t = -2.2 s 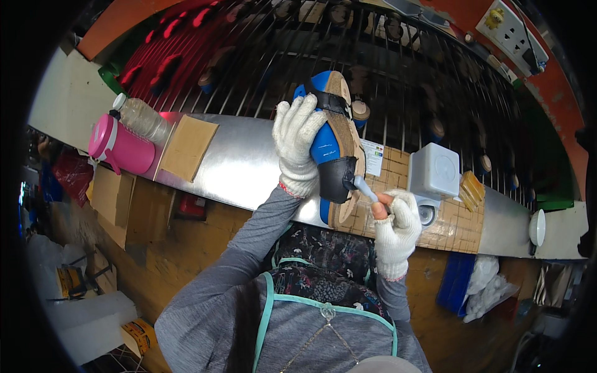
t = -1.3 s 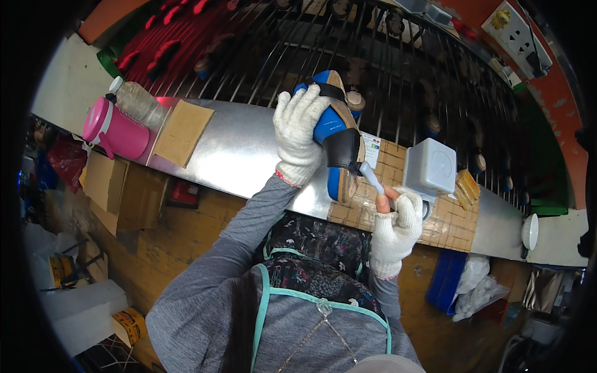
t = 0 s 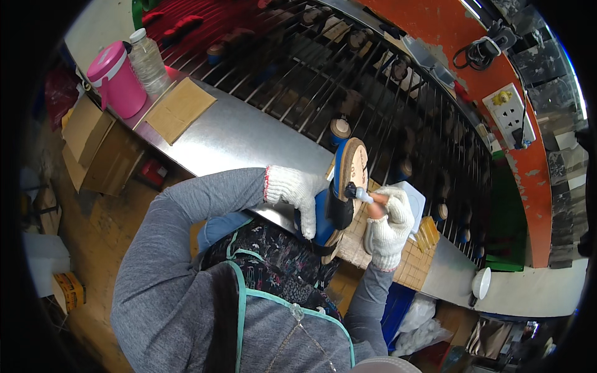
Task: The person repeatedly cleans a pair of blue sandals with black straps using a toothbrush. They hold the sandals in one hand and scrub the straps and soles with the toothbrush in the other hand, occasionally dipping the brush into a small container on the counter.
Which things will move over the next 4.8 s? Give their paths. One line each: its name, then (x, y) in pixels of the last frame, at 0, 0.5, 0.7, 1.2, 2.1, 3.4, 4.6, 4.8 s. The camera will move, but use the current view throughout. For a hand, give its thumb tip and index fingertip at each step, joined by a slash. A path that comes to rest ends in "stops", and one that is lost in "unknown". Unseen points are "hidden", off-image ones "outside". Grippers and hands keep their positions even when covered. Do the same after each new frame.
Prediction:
light blue toothbrush: (364, 196) (359, 198) (372, 247) (384, 252) (348, 212) (353, 222) (342, 213) (339, 219)
blue sandal with black straps: (340, 198) (330, 217) (320, 198) (282, 180) (328, 209) (329, 216) (325, 198) (326, 194)
left hand: (307, 241)/(342, 218) (299, 250)/(336, 239) (301, 220)/(325, 205) (262, 139)/(303, 153) (324, 186)/(331, 189) (337, 190)/(343, 201) (328, 170)/(332, 179) (332, 163)/(334, 174)
right hand: (364, 206)/(370, 197) (365, 209)/(371, 205) (376, 257)/(378, 256) (385, 269)/(388, 268) (349, 228)/(357, 221) (361, 233)/(368, 225) (349, 229)/(357, 222) (346, 233)/(354, 226)

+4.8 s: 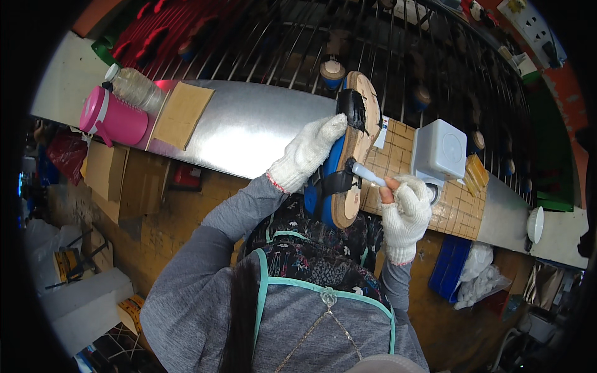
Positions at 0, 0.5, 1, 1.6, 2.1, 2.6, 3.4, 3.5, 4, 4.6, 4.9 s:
light blue toothbrush: (368, 175) (369, 192) (389, 156) (359, 187) (358, 180) (365, 182) (354, 200) (357, 201) (322, 192) (378, 108) (341, 108)
blue sandal with black straps: (347, 151) (348, 143) (348, 150) (322, 138) (324, 144) (336, 166) (336, 226) (338, 226) (320, 131) (304, 135) (297, 130)
left hand: (341, 115)/(352, 126) (345, 105)/(352, 116) (345, 115)/(360, 119) (317, 106)/(323, 112) (317, 105)/(326, 114) (339, 119)/(356, 132) (367, 200)/(366, 265) (367, 200)/(366, 265) (285, 100)/(338, 110) (299, 121)/(335, 128) (281, 118)/(322, 126)
right hand: (379, 190)/(387, 181) (380, 200)/(388, 191) (396, 175)/(400, 168) (369, 201)/(375, 193) (370, 193)/(377, 184) (374, 191)/(377, 175) (371, 197)/(369, 184) (375, 196)/(373, 184) (353, 201)/(359, 197) (344, 136)/(366, 122) (312, 137)/(341, 124)

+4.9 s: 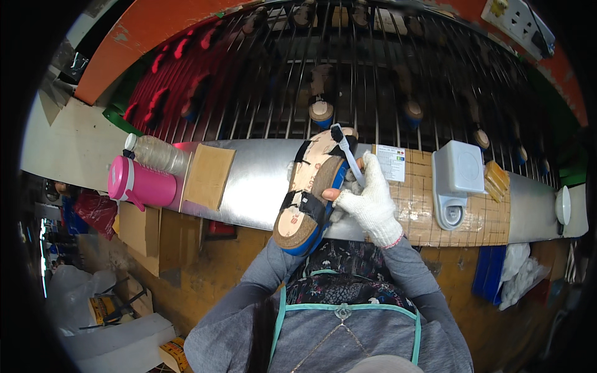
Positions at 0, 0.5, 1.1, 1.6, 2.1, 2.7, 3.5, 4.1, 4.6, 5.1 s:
light blue toothbrush: (350, 157) (387, 134) (337, 89) (329, 90) (381, 98) (469, 227) (459, 222) (460, 205) (422, 177) (420, 177)
blue sandal with black straps: (313, 188) (258, 137) (240, 90) (232, 101) stops
blue sandal with black straps: (321, 101) (321, 101) (321, 96) (318, 98) (344, 121) (334, 213) (319, 201) (402, 212) (388, 213) (384, 211)
left hand: (298, 175)/(337, 175) (262, 139)/(285, 132) (227, 106)/(241, 101) (228, 121)/(237, 123) (295, 114)/(312, 112) (335, 216)/(347, 171) (344, 216)/(326, 187) (394, 197)/(390, 184) (380, 203)/(383, 201) (375, 199)/(378, 199)
right hand: (329, 190)/(353, 171) (378, 148)/(374, 145) (318, 110)/(337, 108) (317, 111)/(335, 104) (366, 119)/(373, 115) (473, 242)/(474, 243) (467, 236)/(469, 236) (467, 225)/(476, 218) (429, 200)/(435, 188) (434, 195)/(440, 182)

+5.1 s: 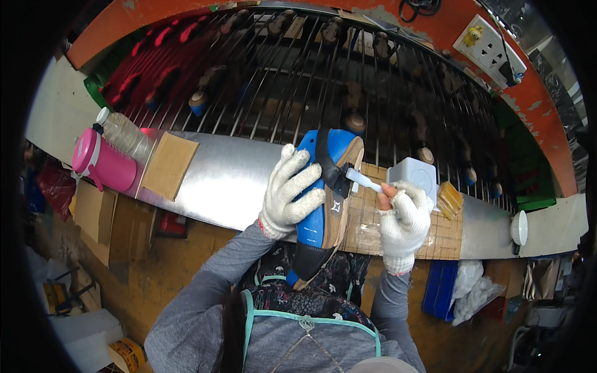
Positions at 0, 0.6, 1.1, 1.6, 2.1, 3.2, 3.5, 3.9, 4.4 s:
light blue toothbrush: (365, 181) (362, 198) (362, 211) (362, 200) (350, 206) (363, 186) (351, 210) (353, 191) (348, 219)
blue sandal with black straps: (326, 205) (327, 207) (326, 211) (324, 205) (319, 196) (328, 170) (319, 161) (319, 162) (325, 164)
left hand: (319, 199)/(322, 196) (321, 200)/(329, 195) (324, 199)/(330, 197) (321, 192)/(329, 195) (315, 182)/(317, 181) (329, 156)/(322, 144) (321, 148)/(315, 136) (318, 146)/(315, 136) (323, 147)/(322, 129)
right hand: (378, 199)/(384, 187) (382, 209)/(387, 197) (379, 222)/(383, 210) (381, 221)/(388, 210) (365, 219)/(368, 208) (368, 206)/(367, 199) (358, 225)/(358, 218) (363, 209)/(368, 200) (354, 227)/(360, 218)

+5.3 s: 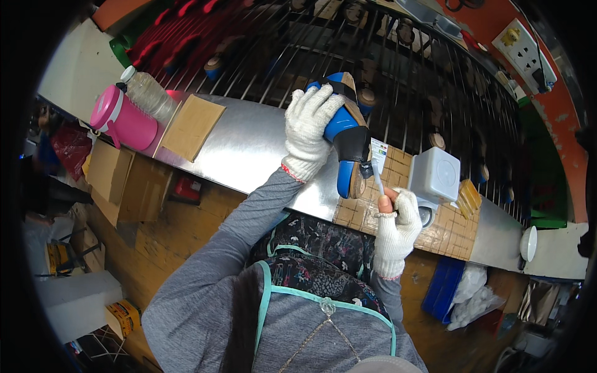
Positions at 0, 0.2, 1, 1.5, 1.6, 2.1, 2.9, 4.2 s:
light blue toothbrush: (377, 177) (380, 172) (382, 156) (376, 160) (375, 165) (383, 172) (424, 223) (396, 167)
blue sandal with black straps: (345, 132) (343, 132) (361, 153) (350, 171) (349, 174) (351, 189) (313, 160) (364, 190)
left hand: (340, 122)/(341, 98) (339, 123)/(340, 98) (338, 186)/(351, 151) (329, 221)/(353, 191) (329, 225)/(355, 194) (327, 235)/(366, 208) (294, 140)/(329, 136) (365, 186)/(363, 172)
right hand: (380, 198)/(382, 192) (383, 190)/(388, 183) (386, 168)/(391, 157) (381, 170)/(386, 158) (381, 174)/(385, 161) (392, 183)/(395, 177) (429, 241)/(432, 243) (404, 188)/(412, 181)

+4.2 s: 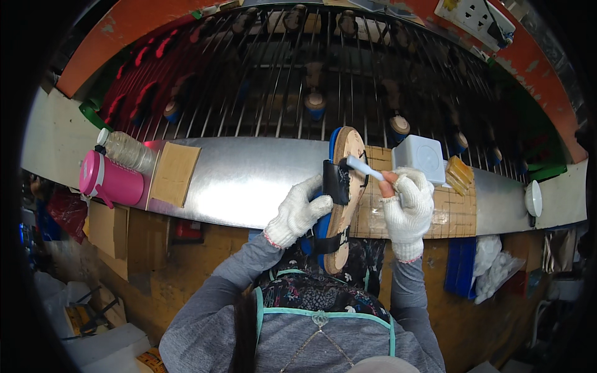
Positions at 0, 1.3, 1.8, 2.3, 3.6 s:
light blue toothbrush: (365, 169) (366, 186) (361, 201) (361, 213) (362, 209)
blue sandal with black straps: (338, 200) (341, 198) (338, 188) (337, 174) (319, 166)
left hand: (332, 198)/(337, 181) (329, 174)/(343, 175) (328, 162)/(338, 168) (325, 148)/(336, 150) (311, 146)/(312, 144)
right hand: (379, 187)/(385, 178) (379, 204)/(385, 196) (372, 214)/(378, 205) (374, 220)/(380, 211) (374, 223)/(379, 216)

